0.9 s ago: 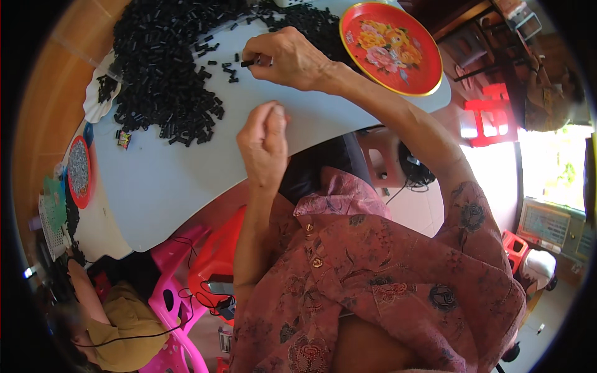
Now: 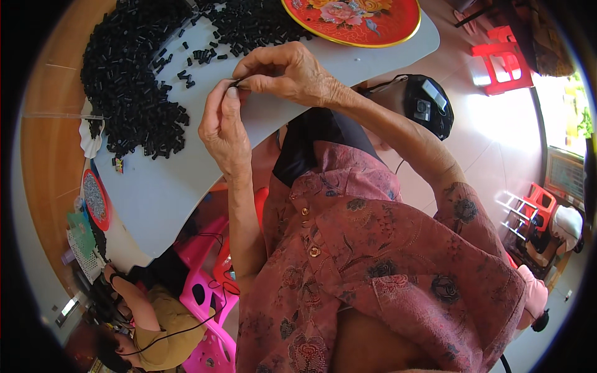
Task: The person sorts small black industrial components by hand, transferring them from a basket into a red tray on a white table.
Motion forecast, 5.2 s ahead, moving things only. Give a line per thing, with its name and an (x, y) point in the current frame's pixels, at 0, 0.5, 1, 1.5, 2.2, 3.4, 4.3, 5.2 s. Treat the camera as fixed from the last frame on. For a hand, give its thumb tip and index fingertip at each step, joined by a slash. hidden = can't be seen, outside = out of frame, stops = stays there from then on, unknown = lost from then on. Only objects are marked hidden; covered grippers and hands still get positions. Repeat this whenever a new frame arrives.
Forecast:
left hand: (229, 90)/(231, 80) (237, 88)/(234, 77) (237, 89)/(238, 81) (230, 93)/(238, 94) (241, 88)/(246, 89) stops
right hand: (248, 81)/(240, 75) (247, 68)/(239, 69) (247, 84)/(241, 78) (291, 2)/outside outside (307, 2)/outside (300, 4)/outside outside

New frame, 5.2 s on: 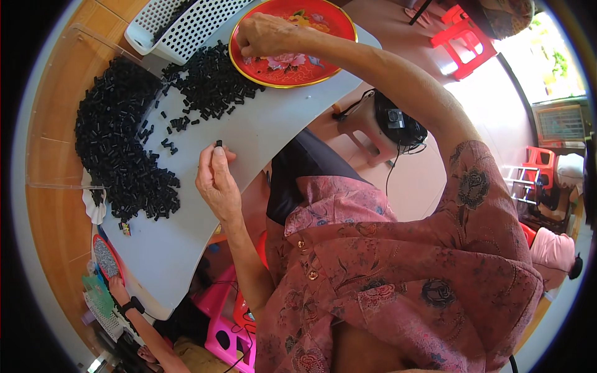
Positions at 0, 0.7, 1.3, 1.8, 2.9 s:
small black cylindrical component: (219, 144) (219, 144) (221, 140) (221, 142) (215, 157)
left hand: (217, 148)/(221, 144) (216, 149)/(220, 145) (217, 146)/(222, 143) (218, 147)/(222, 142) (213, 163)/(217, 157)
right hand: (246, 48)/(251, 46) (251, 51)/(250, 48) (221, 127)/(216, 127) (222, 135)/(218, 134) (175, 129)/(172, 126)

